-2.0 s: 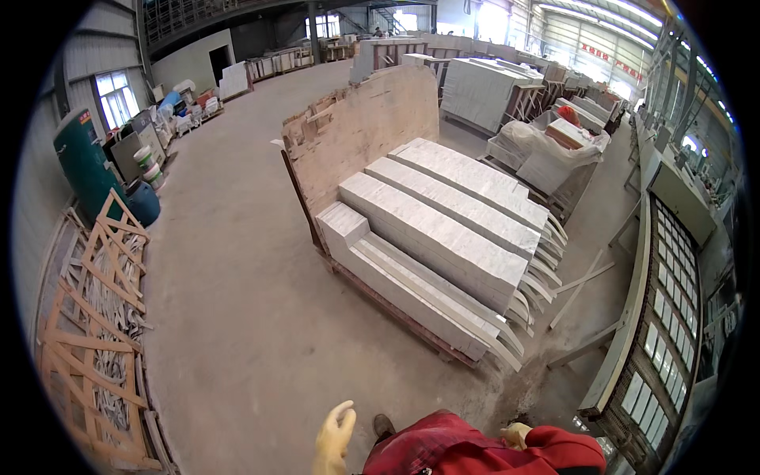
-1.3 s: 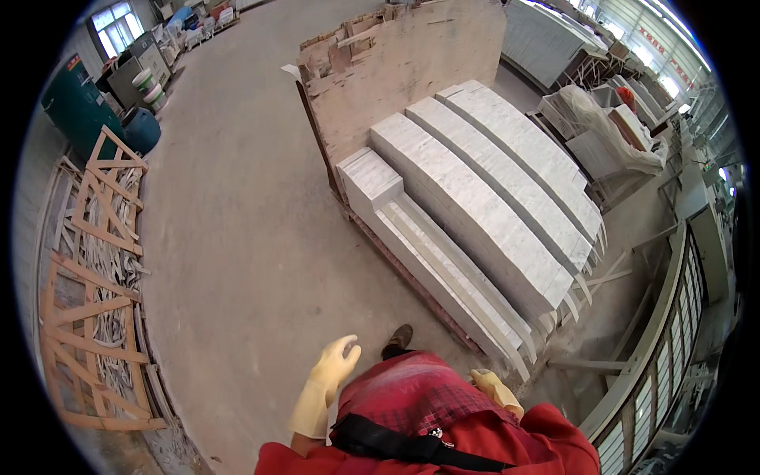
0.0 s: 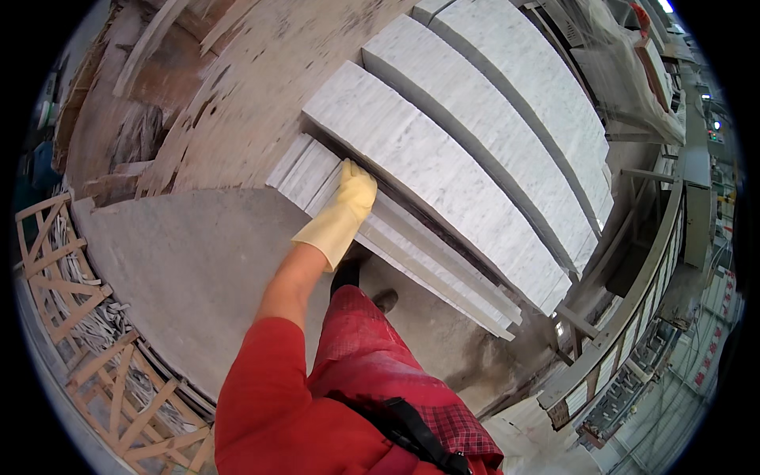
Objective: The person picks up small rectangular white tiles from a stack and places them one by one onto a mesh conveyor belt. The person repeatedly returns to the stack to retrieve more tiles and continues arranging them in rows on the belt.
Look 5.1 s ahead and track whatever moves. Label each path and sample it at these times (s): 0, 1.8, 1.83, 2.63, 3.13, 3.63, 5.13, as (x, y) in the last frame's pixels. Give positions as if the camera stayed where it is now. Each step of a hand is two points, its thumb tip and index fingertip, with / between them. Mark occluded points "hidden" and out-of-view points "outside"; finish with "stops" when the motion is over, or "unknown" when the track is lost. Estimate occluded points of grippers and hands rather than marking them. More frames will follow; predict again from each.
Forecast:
stack of white marble tiles: (336, 190) (439, 321) (454, 335) (534, 429) (570, 417) (561, 414) (546, 443)
white marble tile: hidden hidden hidden hidden hidden (586, 407) (597, 384)
left hand: (365, 181)/(364, 171) (443, 332)/(442, 314) (456, 347)/(455, 328) (552, 430)/(532, 429) (583, 419)/(570, 417) (573, 416)/(564, 408) (549, 447)/(546, 435)
right hand: (439, 375)/(433, 372) (442, 397)/(435, 390) (447, 399)/(440, 390) (533, 440)/(524, 432) (567, 427)/(560, 426) (590, 412)/(586, 409) (557, 447)/(551, 441)

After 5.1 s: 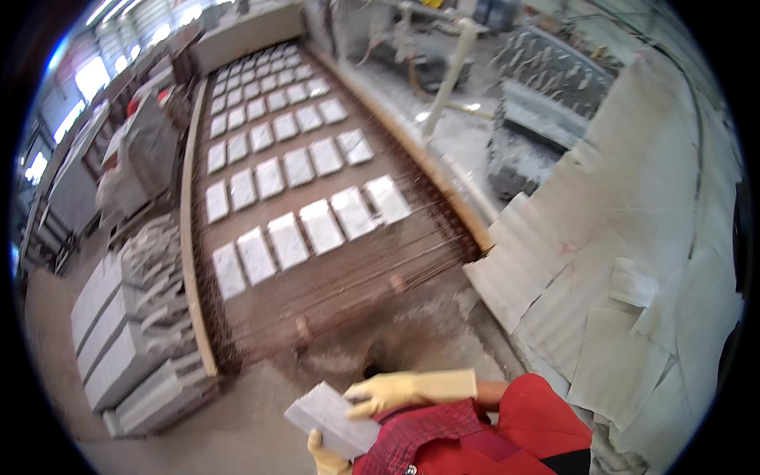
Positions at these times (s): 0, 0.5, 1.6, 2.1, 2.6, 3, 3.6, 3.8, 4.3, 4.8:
stack of white marble tiles: (332, 422) (347, 424) (354, 282) (344, 289) (348, 278) stops
white marble tile: hidden hidden hidden hidden hidden hidden (269, 311) (243, 322) (245, 326) (244, 328)
left hand: (311, 436)/(327, 406) (336, 415)/(349, 391) (354, 279)/(344, 281) (346, 289)/(326, 298) (364, 283)/(321, 263) (365, 285)/(325, 260) (284, 308)/(241, 297) (256, 327)/(220, 308) stops
right hand: (344, 412)/(342, 405) (358, 428)/(358, 409) (379, 278)/(364, 301) (368, 289)/(359, 305) (379, 288)/(372, 293) (399, 263)/(391, 267) (386, 276)/(379, 280) (385, 281)/(379, 284) stops

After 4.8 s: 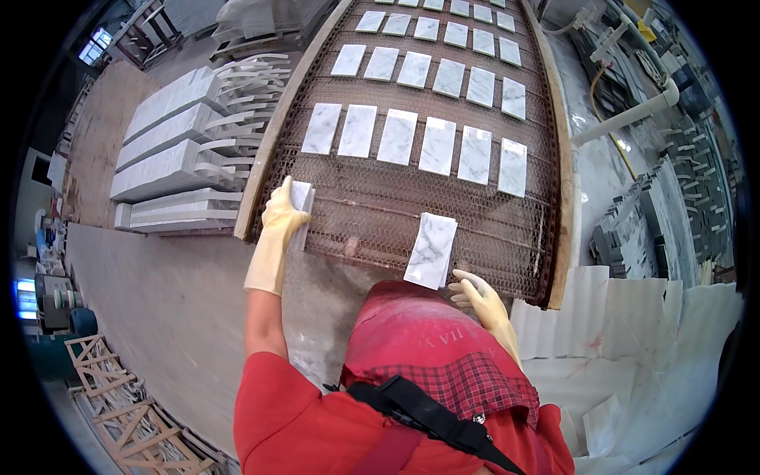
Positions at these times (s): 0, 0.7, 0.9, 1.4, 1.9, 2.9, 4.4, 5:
stack of white marble tiles: (431, 251) (431, 251) (431, 251) (431, 251) (431, 251) (437, 243) (464, 296) (462, 264)
left hand: (306, 218)/(285, 176) (350, 226)/(328, 186) (349, 226)/(329, 186) (387, 228)/(365, 195) (393, 226)/(374, 200) (445, 259)/(435, 217) (433, 245)/(426, 212) (415, 252)/(409, 224)
right hand: (465, 279)/(456, 272) (466, 286)/(459, 278) (468, 287)/(460, 279) (467, 289)/(460, 280) (466, 291)/(459, 282) (464, 296)/(457, 286) (473, 289)/(463, 279) (466, 251)/(462, 249)

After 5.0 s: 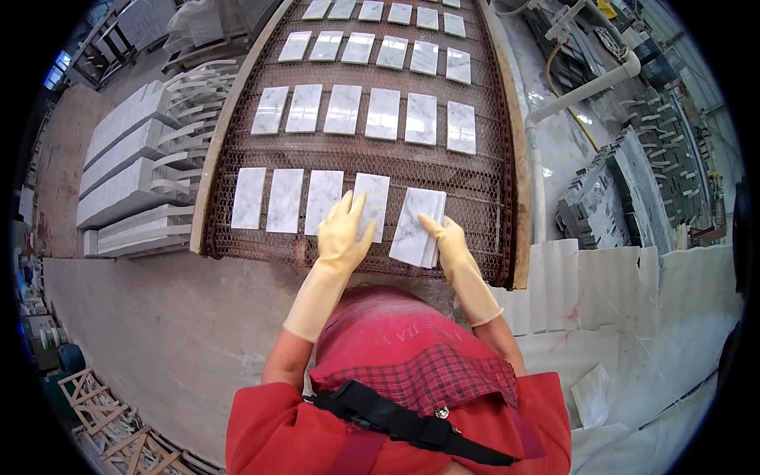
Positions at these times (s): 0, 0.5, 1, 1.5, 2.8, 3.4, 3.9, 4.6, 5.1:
stack of white marble tiles: (418, 227) (450, 218) (455, 218) (487, 226) (441, 237) (440, 230) (433, 280) (430, 272) (425, 275)
left hand: (369, 223)/(359, 195) (297, 279)/(284, 260) (299, 290)/(288, 270) (308, 298)/(299, 278) (330, 307)/(324, 285) unknown
right hand: (421, 215)/(419, 216) (450, 203)/(448, 206) (463, 205)/(458, 211) (493, 212)/(491, 218) (446, 225)/(446, 230) (443, 220)/(446, 224) (437, 268)/(438, 268) (433, 263)/(434, 264) (430, 262)/(430, 264)

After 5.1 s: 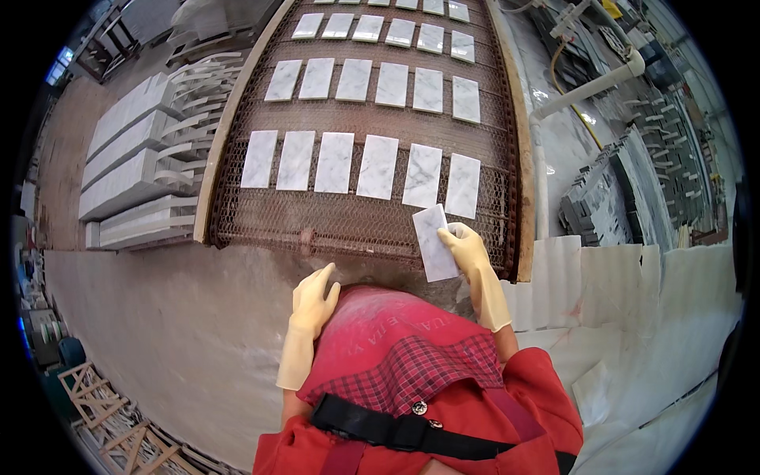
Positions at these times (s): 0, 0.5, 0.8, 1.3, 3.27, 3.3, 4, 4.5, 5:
stack of white marble tiles: (436, 243) (390, 234) (327, 249) (319, 274) (258, 241) (258, 242) (257, 242) (253, 244) (249, 245)
left hand: (336, 284)/(331, 264) (373, 300)/(372, 279) (360, 292)/(363, 272) (324, 284)/(336, 270) (258, 260)/(260, 254) (259, 260)/(260, 254) (264, 262)/(261, 254) (260, 268)/(262, 261) (293, 336)/(297, 326)
right hand: (441, 230)/(441, 233) (406, 216)/(403, 218) (349, 229)/(346, 229) (340, 252)/(339, 248) (395, 270)/(387, 266) (394, 270)/(386, 266) (387, 282)/(380, 278) (377, 296)/(371, 292) (372, 333)/(365, 329)

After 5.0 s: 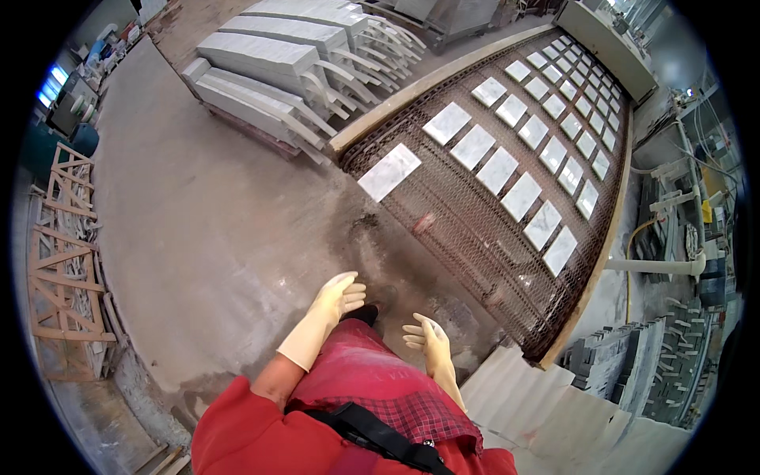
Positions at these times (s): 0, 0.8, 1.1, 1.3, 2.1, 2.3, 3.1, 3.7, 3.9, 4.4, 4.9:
stack of white marble tiles: hidden (202, 68) (202, 68) (202, 68) (202, 68) (202, 68) (207, 75) (210, 70) (211, 73) (209, 60) (210, 52)
left hand: (349, 275)/(354, 272) (258, 253)/(265, 252) (204, 224)/(210, 223) (202, 211)/(208, 211) (188, 124)/(193, 131) (194, 97)/(193, 104) (219, 68)/(221, 70) (209, 76)/(208, 67) (208, 79)/(207, 72) (207, 63)/(213, 73) (206, 59)/(204, 63)
right hand: (426, 319)/(416, 315) (384, 284)/(382, 286) (359, 251)/(360, 258) (326, 217)/(328, 225) (279, 111)/(282, 118) (288, 127)/(294, 135) (229, 86)/(232, 95) (226, 78)/(230, 87) (227, 73)/(231, 80) (214, 55)/(220, 63) (224, 46)/(219, 60)

